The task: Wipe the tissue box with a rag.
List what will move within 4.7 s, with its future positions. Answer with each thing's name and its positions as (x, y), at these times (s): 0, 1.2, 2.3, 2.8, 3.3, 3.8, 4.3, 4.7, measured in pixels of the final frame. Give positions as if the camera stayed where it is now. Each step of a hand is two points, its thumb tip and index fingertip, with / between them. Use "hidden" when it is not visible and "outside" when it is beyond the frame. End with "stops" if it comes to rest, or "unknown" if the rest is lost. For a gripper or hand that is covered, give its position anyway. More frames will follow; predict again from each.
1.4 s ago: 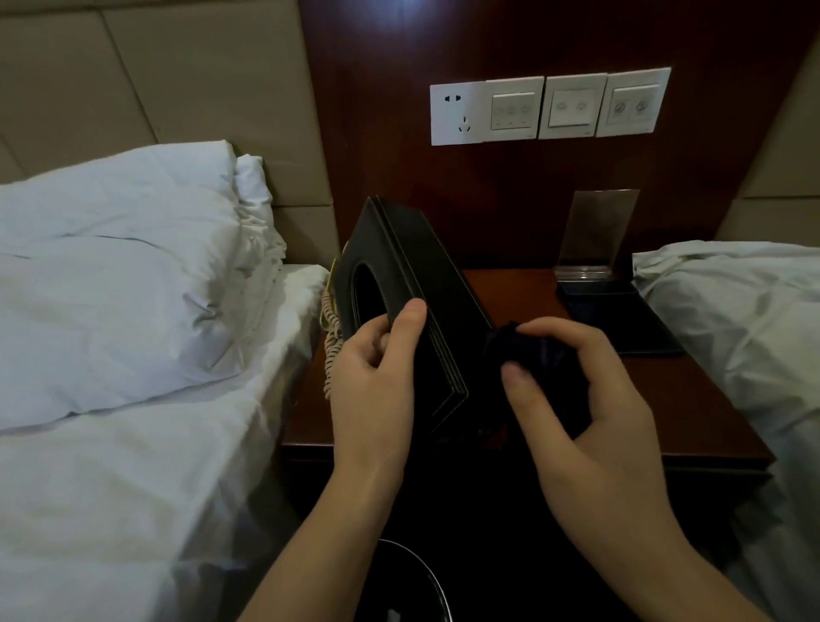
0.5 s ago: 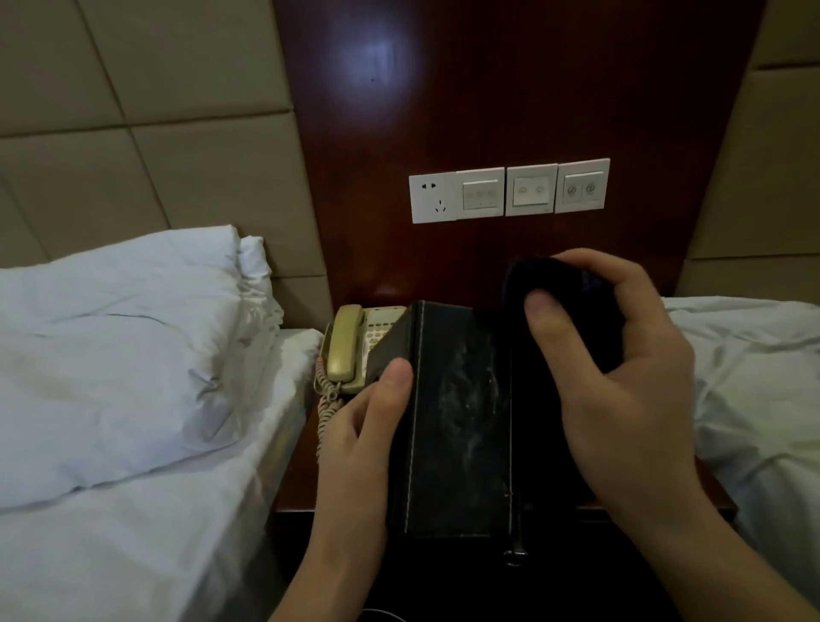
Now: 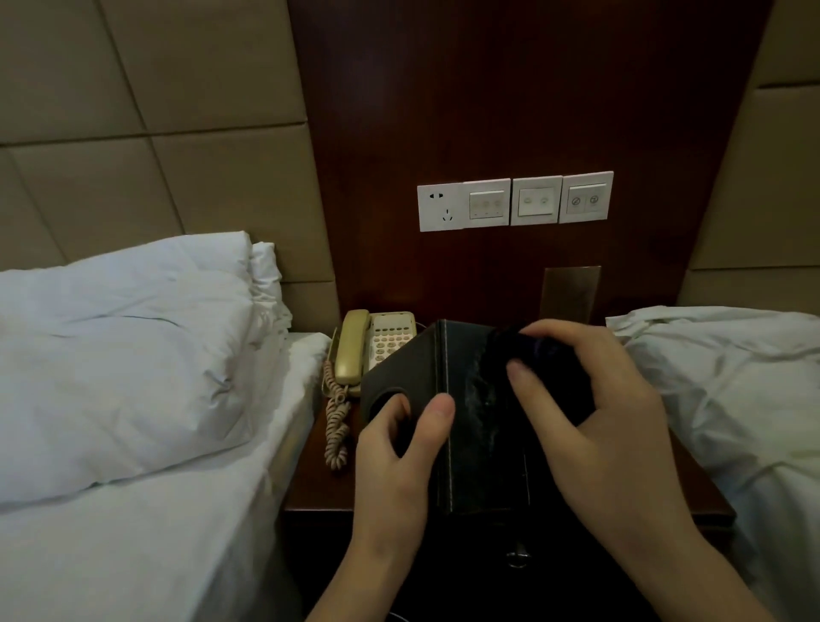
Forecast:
black leather tissue box: (455, 410) (474, 421) (446, 382) (444, 383) (438, 372) (428, 371) (489, 483) (476, 523)
dark rag: (545, 372) (556, 378) (511, 412) (545, 385) (513, 434) (554, 391) (564, 380) (503, 428)
left hand: (454, 399)/(460, 405) (474, 416)/(474, 428) (446, 381)/(456, 387) (444, 366)/(456, 382) (432, 350)/(447, 379) (464, 409)/(454, 382) (441, 395)/(483, 400) (451, 411)/(493, 430)
right hand: (510, 370)/(515, 334) (538, 344)/(518, 329) (462, 394)/(474, 384) (510, 364)/(517, 355) (462, 420)/(470, 404) (523, 368)/(527, 356) (534, 354)/(530, 335) (472, 414)/(474, 392)

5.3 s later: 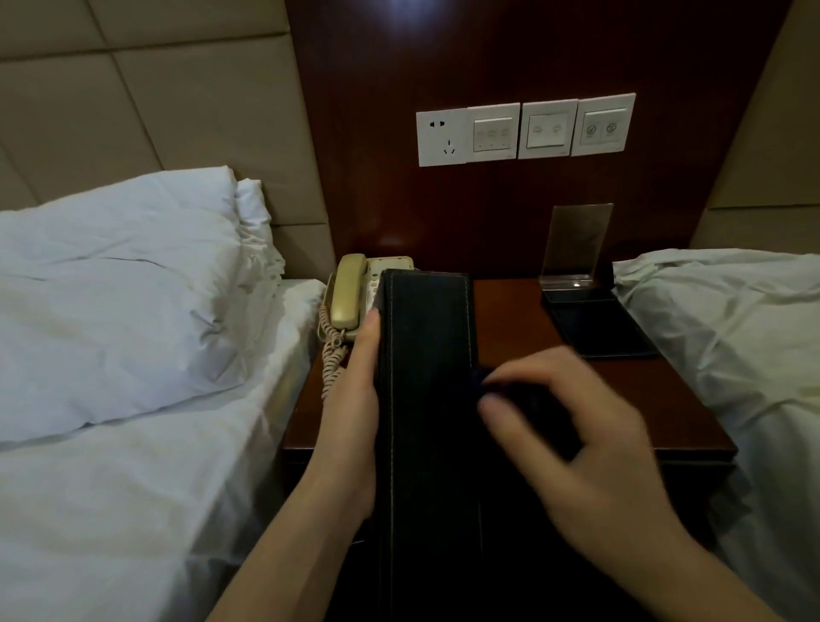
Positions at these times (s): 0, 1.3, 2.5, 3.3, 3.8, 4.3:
black leather tissue box: (429, 430) (473, 430) (480, 461) (471, 441) (457, 441) (465, 422)
dark rag: (532, 410) (590, 412) (463, 346) (530, 356) (465, 374) (524, 347)
left hand: (379, 304)/(417, 323) (423, 327)/(437, 334) (435, 341)/(472, 344) (402, 339)/(446, 379) (426, 348)/(417, 353) (423, 351)/(437, 354)
right hand: (482, 402)/(480, 389) (578, 336)/(561, 343) (459, 355)/(459, 320) (504, 361)/(504, 328) (461, 393)/(460, 355) (521, 332)/(519, 318)

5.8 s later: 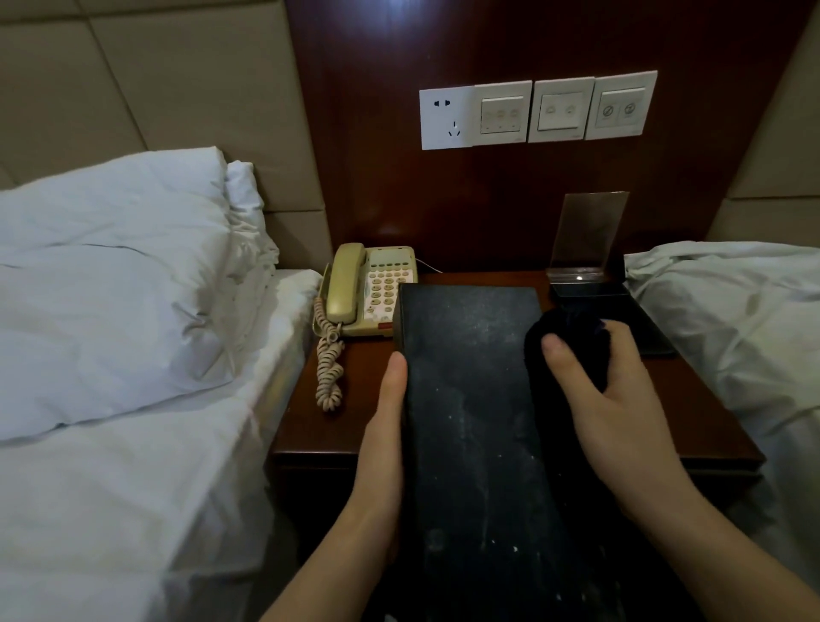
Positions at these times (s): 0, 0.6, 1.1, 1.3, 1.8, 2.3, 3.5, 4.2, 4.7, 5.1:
black leather tissue box: (477, 442) (484, 460) (508, 474) (498, 429) (507, 454) (456, 410) (441, 388) (398, 383) (415, 400) (430, 408)
dark rag: (570, 359) (476, 423) (497, 352) (444, 473) (487, 416) (526, 394) (454, 432) (473, 429) (507, 395) (501, 399)
left hand: (410, 362)/(463, 376) (436, 346)/(459, 380) (456, 375)/(486, 388) (436, 429)/(462, 414) (473, 365)/(499, 387) (412, 339)/(412, 343) (404, 309)/(416, 332) (341, 307)/(386, 321) (363, 325)/(401, 330) (386, 322)/(404, 334)
right hand: (553, 335)/(559, 328) (446, 432)/(436, 395) (470, 361)/(468, 326) (423, 503)/(405, 456) (462, 435)/(455, 391) (505, 401)/(500, 367) (432, 448)/(425, 409) (448, 435)/(452, 403) (485, 400)/(490, 363) (477, 405)/(483, 369)

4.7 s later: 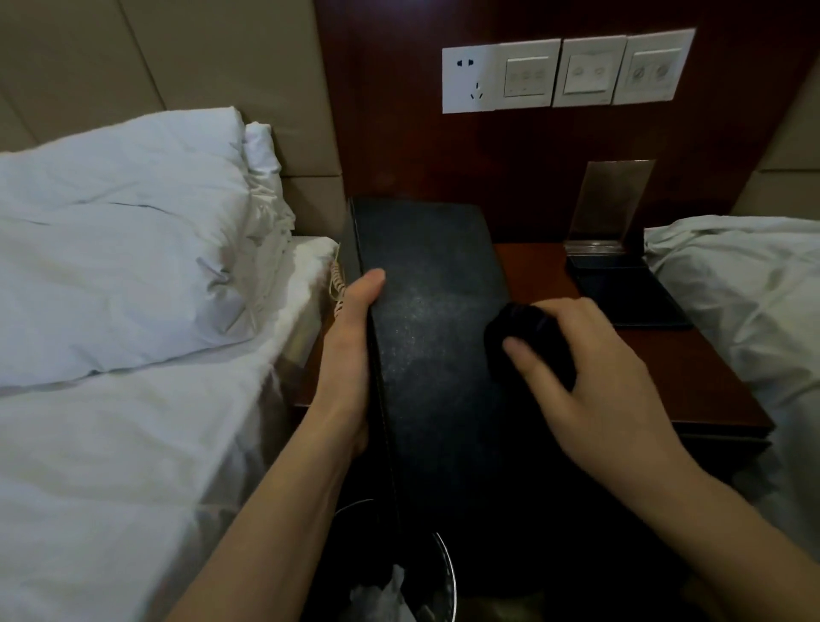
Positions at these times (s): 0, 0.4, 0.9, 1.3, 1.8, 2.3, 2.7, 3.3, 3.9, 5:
black leather tissue box: (436, 353) (449, 361) (460, 369) (496, 387) (513, 362) (456, 329) (437, 309) (414, 265) (527, 286) (522, 228)
dark rag: (528, 346) (522, 349) (502, 359) (576, 306) (603, 277) (579, 382) (615, 340) (577, 365) (615, 303) (621, 294)
left hand: (388, 276)/(422, 288) (411, 273)/(423, 293) (431, 286)/(437, 303) (450, 300)/(447, 311) (467, 303)/(496, 316) (407, 254)/(422, 270) (379, 269)/(363, 300) (377, 245)/(351, 253) (540, 246)/(530, 250) (555, 258)/(545, 225)
right hand: (506, 349)/(511, 317) (499, 353)/(504, 322) (471, 365)/(481, 334) (548, 299)/(550, 283) (578, 260)/(596, 243) (554, 383)/(550, 369) (590, 317)/(601, 307) (543, 350)/(550, 343) (594, 274)/(591, 273) (612, 257)/(610, 264)

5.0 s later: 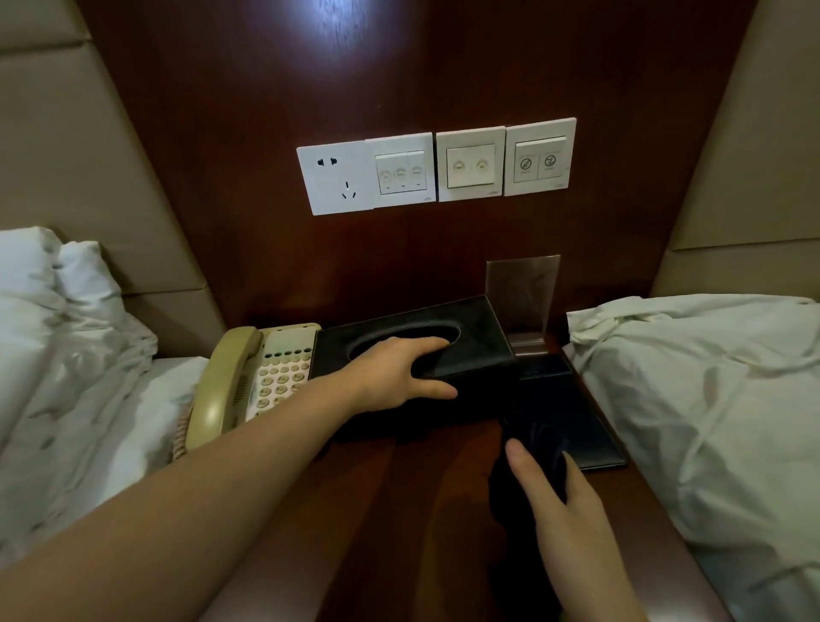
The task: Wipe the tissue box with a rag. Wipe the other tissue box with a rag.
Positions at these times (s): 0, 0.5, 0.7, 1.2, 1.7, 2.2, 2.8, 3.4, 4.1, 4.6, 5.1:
black leather tissue box: (413, 359) (393, 361) (401, 360) (397, 352) (394, 354) stops
dark rag: (528, 481) (499, 467) (491, 461) (479, 462) (496, 473) outside outside outside outside outside outside
navy leather tissue box with logo: hidden hidden hidden hidden hidden outside outside outside (584, 477) (321, 593) outside
left hand: (457, 392)/(448, 338) (431, 390)/(429, 341) (436, 388)/(435, 341) (438, 376)/(435, 333) (435, 388)/(431, 351) (702, 520)/(705, 507) outside outside (422, 542)/(420, 466) outside/(222, 569) (157, 595)/(227, 555)
right hand: (509, 432)/(515, 422) (484, 426)/(491, 422) (478, 421)/(487, 418) (467, 422)/(470, 420) (481, 410)/(484, 402) outside outside outside outside (504, 576)/(504, 551) outside

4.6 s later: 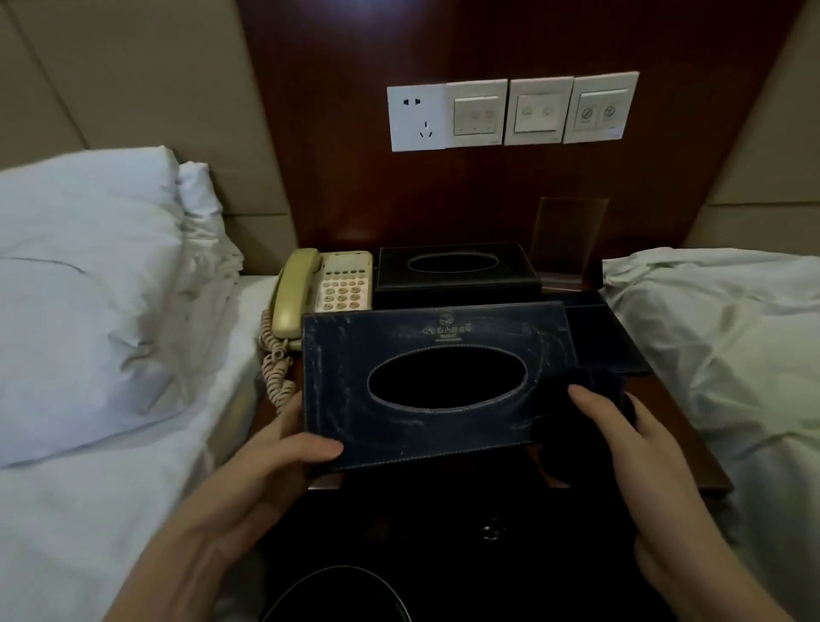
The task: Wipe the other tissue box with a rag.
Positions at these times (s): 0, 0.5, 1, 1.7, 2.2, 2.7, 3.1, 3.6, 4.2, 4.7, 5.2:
dark rag: (583, 430) (585, 437) (376, 391) (428, 367) (481, 375) (447, 404) (485, 387) (472, 394) (507, 367) (443, 407) (519, 428)
navy leather tissue box with logo: (442, 385) (442, 416) (475, 422) (447, 438) (436, 438) (441, 433) (442, 437) (440, 430) (450, 448) (462, 439) (447, 424)
left hand: (341, 475)/(356, 385) (333, 377)/(362, 373) (356, 396)/(367, 382) (350, 413)/(362, 384) (335, 409)/(347, 386) (333, 417)/(349, 387) (330, 422)/(343, 391) (335, 416)/(344, 387) (343, 427)/(353, 397) (345, 414)/(358, 392) (330, 416)/(345, 389)
right hand: (567, 386)/(564, 381) (567, 409)/(573, 412) (347, 397)/(354, 360) (401, 377)/(409, 339) (455, 378)/(464, 349) (423, 412)/(425, 377) (452, 384)/(453, 354) (443, 396)/(448, 367) (482, 365)/(486, 336) (421, 410)/(420, 371) (460, 449)/(489, 397)

